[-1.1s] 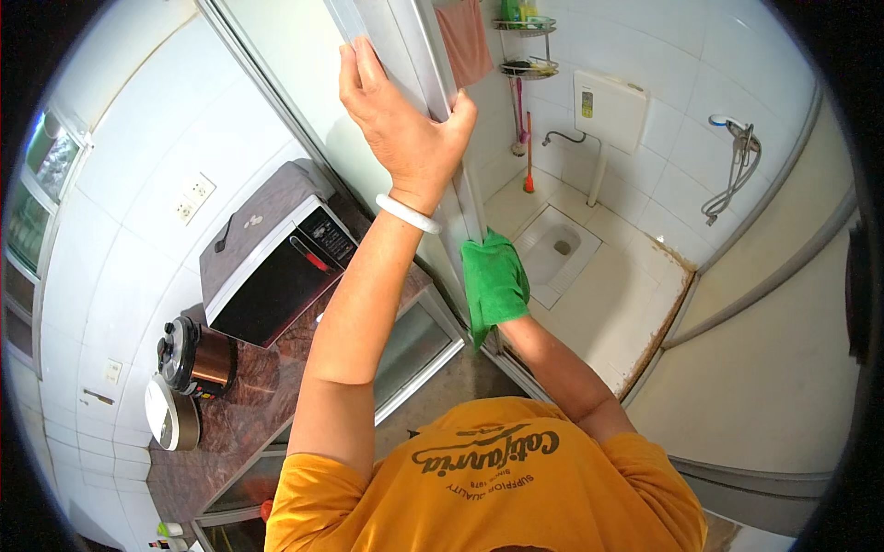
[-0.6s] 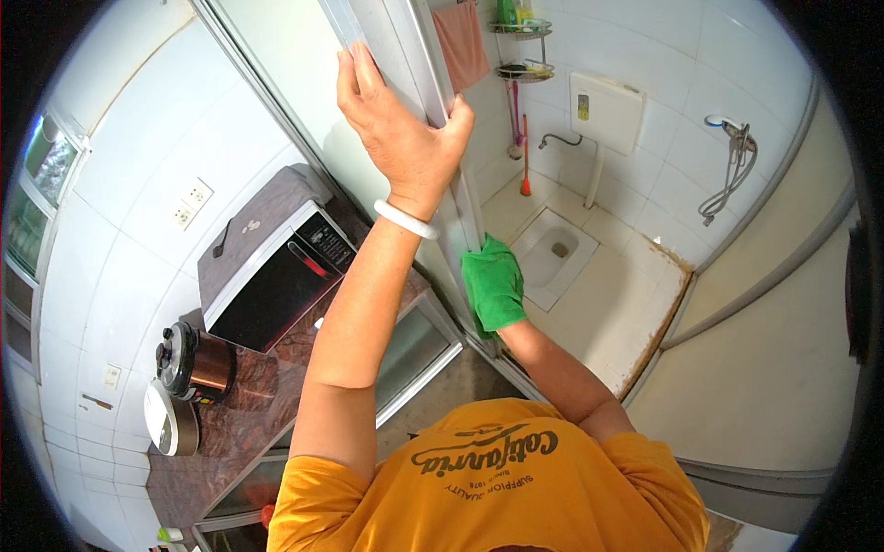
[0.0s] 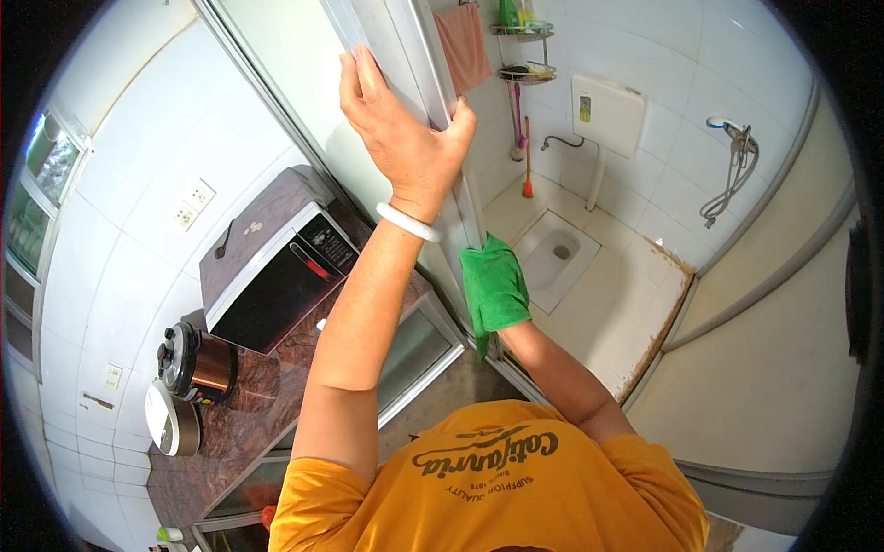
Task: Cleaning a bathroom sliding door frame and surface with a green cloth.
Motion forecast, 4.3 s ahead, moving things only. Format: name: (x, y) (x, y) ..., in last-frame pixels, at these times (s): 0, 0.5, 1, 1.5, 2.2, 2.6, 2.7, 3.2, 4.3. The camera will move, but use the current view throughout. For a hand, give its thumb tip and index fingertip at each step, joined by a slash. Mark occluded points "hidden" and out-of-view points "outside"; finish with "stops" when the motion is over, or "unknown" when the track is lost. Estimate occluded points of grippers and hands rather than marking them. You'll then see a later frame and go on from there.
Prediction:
green cleaning cloth: (493, 286) (496, 287) (495, 283) (493, 281) (497, 258) (495, 266) (493, 286) (507, 308) (505, 307)
left hand: (455, 102)/(363, 49) (461, 100)/(367, 49) (457, 100)/(365, 47) (457, 101)/(366, 48) (454, 99)/(363, 44) (456, 94)/(370, 37) (448, 97)/(362, 40) (458, 97)/(368, 42) (479, 97)/(403, 38)
right hand: (479, 257)/(476, 256) (474, 257)/(477, 250) (472, 256)/(474, 254) (474, 255)/(478, 244) (464, 236)/(472, 229) (471, 241)/(476, 232) (474, 263)/(480, 255) (488, 292)/(495, 292) (490, 286)/(496, 276)

